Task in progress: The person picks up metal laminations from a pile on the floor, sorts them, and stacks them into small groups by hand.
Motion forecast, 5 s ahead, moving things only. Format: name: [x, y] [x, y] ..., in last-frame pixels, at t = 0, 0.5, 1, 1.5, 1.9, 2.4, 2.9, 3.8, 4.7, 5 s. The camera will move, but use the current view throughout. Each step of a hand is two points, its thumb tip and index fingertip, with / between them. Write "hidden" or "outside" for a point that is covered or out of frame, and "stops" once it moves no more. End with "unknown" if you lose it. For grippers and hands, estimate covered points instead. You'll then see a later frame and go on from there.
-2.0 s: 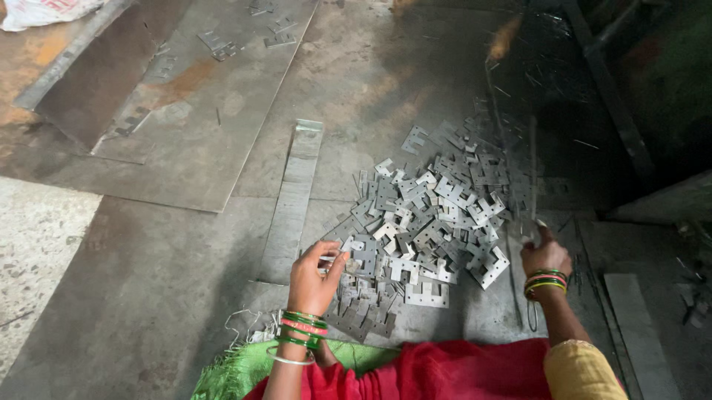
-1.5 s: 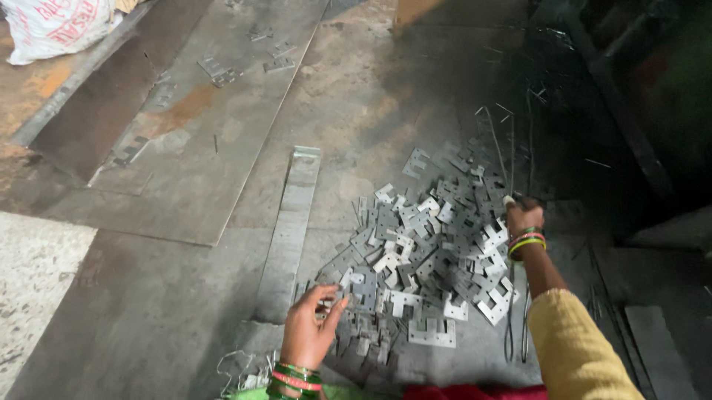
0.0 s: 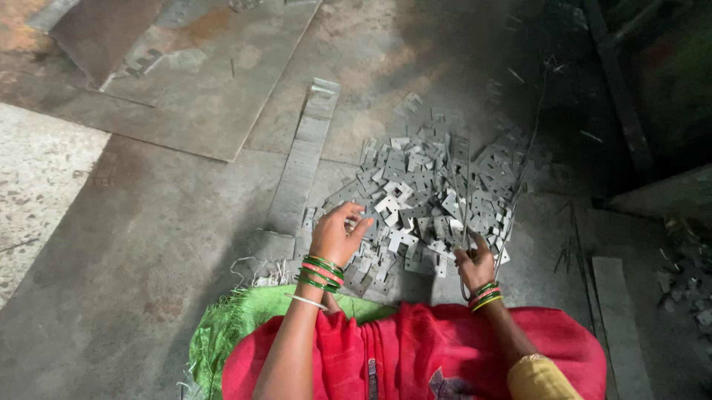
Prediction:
U-shaped bent wire: [465, 217] [434, 214] [437, 212] [460, 250] [481, 286] [528, 223] [506, 208] stops
stack of E-shaped metal laminations: hidden hidden hidden hidden hidden hidden hidden [382, 243] [375, 230] [373, 229]
left hand: [371, 221]/[360, 210] [371, 222]/[360, 213] [367, 222]/[356, 212] [363, 217]/[351, 209] [367, 224]/[356, 214] [352, 213]/[353, 211] [382, 229]/[381, 228] [380, 243]/[377, 230] [382, 233]/[382, 224] [379, 239]/[374, 211]
right hand: [457, 249]/[468, 229] [493, 258]/[517, 241] [426, 247]/[439, 237] [527, 283]/[526, 262] [502, 340]/[505, 318] [522, 251]/[531, 235] [431, 268]/[436, 256] [456, 218]/[461, 207] [433, 200]/[447, 197] [439, 220]/[448, 214]

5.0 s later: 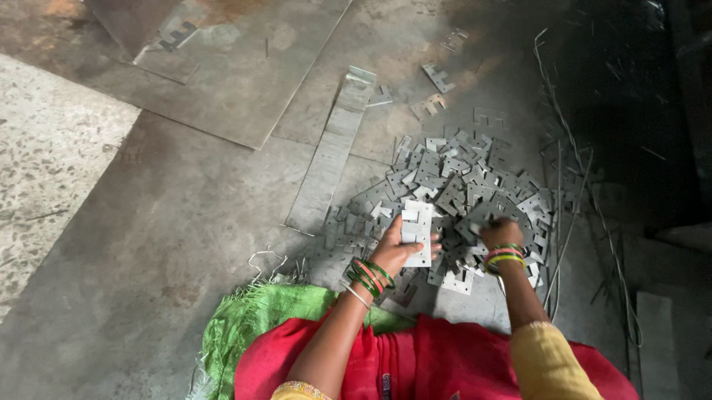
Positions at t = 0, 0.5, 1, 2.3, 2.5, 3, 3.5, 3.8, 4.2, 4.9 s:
stack of E-shaped metal laminations: [417, 233] [409, 230] [412, 229] [404, 239] [404, 239] [401, 239] [400, 237] [398, 236] [405, 236] [406, 238]
left hand: [422, 245]/[421, 214] [389, 206]/[419, 211] [401, 209]/[410, 205] [411, 220]/[403, 210] [408, 223]/[404, 215] [408, 216]/[395, 205] [398, 211]/[394, 202] [389, 202]/[398, 203] [396, 207]/[406, 201] [403, 210]/[419, 215]
right hand: [484, 228]/[495, 224] [464, 217]/[467, 198] [510, 226]/[515, 210] [476, 189]/[478, 180] [481, 202]/[490, 191] [476, 207]/[473, 197] [470, 196]/[448, 186] [473, 200]/[468, 198] [493, 209]/[470, 195] [535, 242]/[515, 226]

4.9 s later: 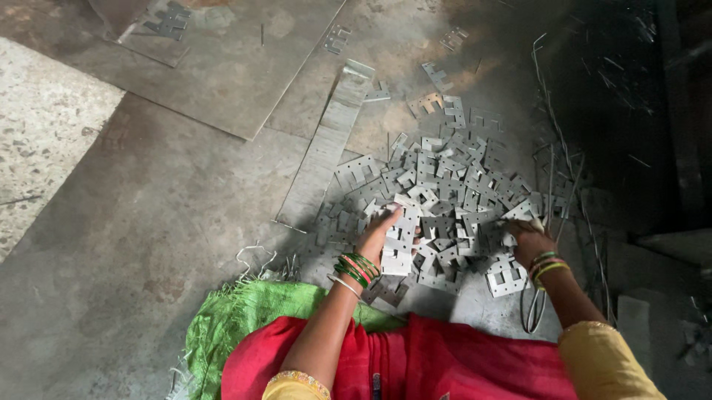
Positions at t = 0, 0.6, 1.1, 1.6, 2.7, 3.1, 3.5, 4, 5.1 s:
left hand: [398, 208]/[413, 214] [388, 206]/[411, 214] [394, 223]/[411, 216] [389, 202]/[413, 210] [401, 214]/[408, 210] [394, 211]/[407, 212] [383, 195]/[411, 212] [394, 199]/[408, 211] [366, 193]/[417, 212]
right hand: [521, 243]/[502, 227] [490, 227]/[488, 221] [494, 229]/[481, 211] [463, 214]/[456, 200] [482, 236]/[494, 231] [488, 224]/[494, 219] [467, 244]/[486, 236] [477, 224]/[476, 209] [446, 216]/[449, 198]

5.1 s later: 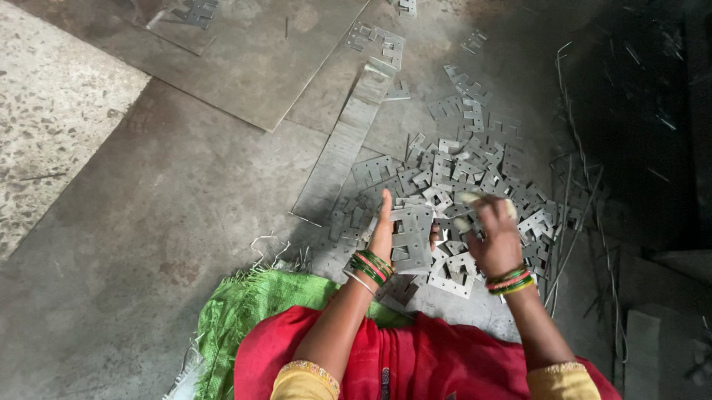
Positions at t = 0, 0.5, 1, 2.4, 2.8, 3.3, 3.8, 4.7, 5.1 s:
left hand: [381, 190]/[431, 212] [381, 195]/[411, 208] [413, 208]/[416, 210] [416, 211]/[424, 215] [421, 215]/[430, 221] [410, 210]/[422, 215] [424, 225]/[426, 215] [398, 199]/[407, 198] [410, 210]/[413, 202]
right hand: [461, 219]/[465, 200] [487, 225]/[491, 215] [485, 216]/[486, 207] [506, 245]/[501, 226] [477, 261]/[486, 254] [477, 260]/[493, 261] [454, 240]/[458, 221] [451, 210]/[443, 190] [442, 225]/[447, 213]

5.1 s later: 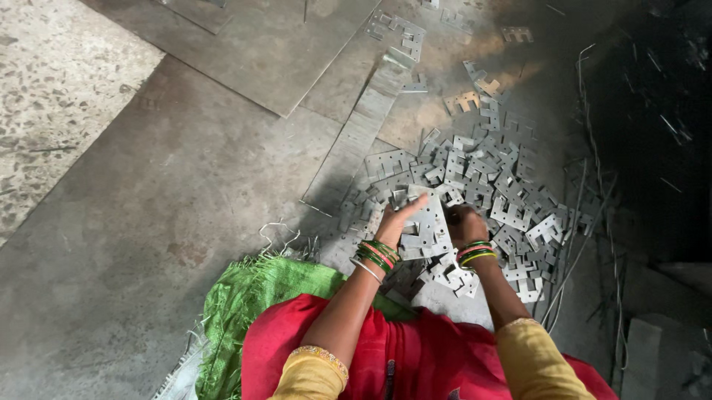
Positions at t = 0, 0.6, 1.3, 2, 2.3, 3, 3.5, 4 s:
stack of E-shaped metal laminations: [424, 224] [423, 224] [426, 222] [420, 223] [422, 224] [422, 221] [416, 220] [410, 212]
left hand: [420, 203]/[423, 196] [422, 203]/[425, 198] [413, 196]/[410, 193] [410, 194]/[414, 192] [417, 205]/[423, 198] [414, 203]/[419, 203] [410, 200]/[416, 197] [400, 189]/[405, 185]
right hand: [449, 222]/[454, 210] [458, 250]/[470, 232] [476, 222]/[474, 211] [466, 223]/[478, 207] [444, 224]/[451, 207] [470, 203]/[472, 195] [448, 186]/[466, 179] [477, 191]/[475, 183]

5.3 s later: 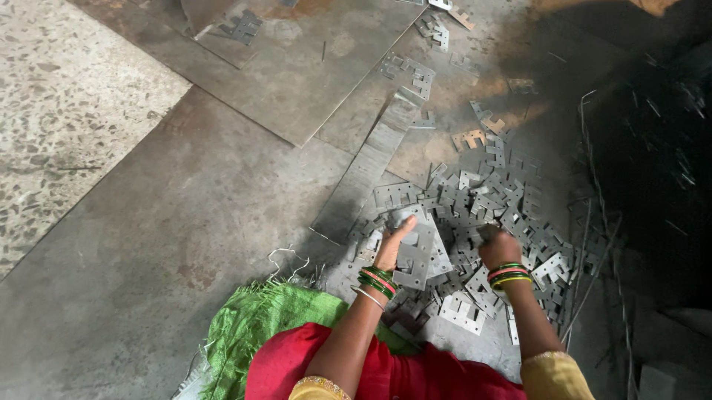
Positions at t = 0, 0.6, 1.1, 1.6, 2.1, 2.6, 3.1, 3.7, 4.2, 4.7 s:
stack of E-shaped metal laminations: [418, 248] [418, 248] [421, 241] [409, 243] [385, 191] [361, 209] [338, 200] [338, 202] [325, 203] [374, 105]
long flat metal strip: [368, 166] [368, 166] [368, 166] [368, 166] [368, 166] [368, 166] [368, 166] [368, 166] [358, 166] [343, 169]
left hand: [409, 222]/[414, 217] [412, 221]/[415, 217] [410, 220]/[413, 214] [412, 222]/[415, 217] [384, 216]/[380, 173] [356, 231]/[352, 204] [304, 163]/[326, 162] [348, 255]/[335, 245] [340, 267]/[325, 261] [327, 262]/[314, 256]
right hand: [482, 242]/[480, 225] [491, 231]/[488, 222] [459, 272]/[454, 247] [457, 242]/[450, 220] [395, 222]/[430, 186] [358, 225]/[372, 179] [336, 225]/[364, 173] [350, 224]/[346, 179] [338, 228]/[336, 183] [376, 130]/[385, 90]

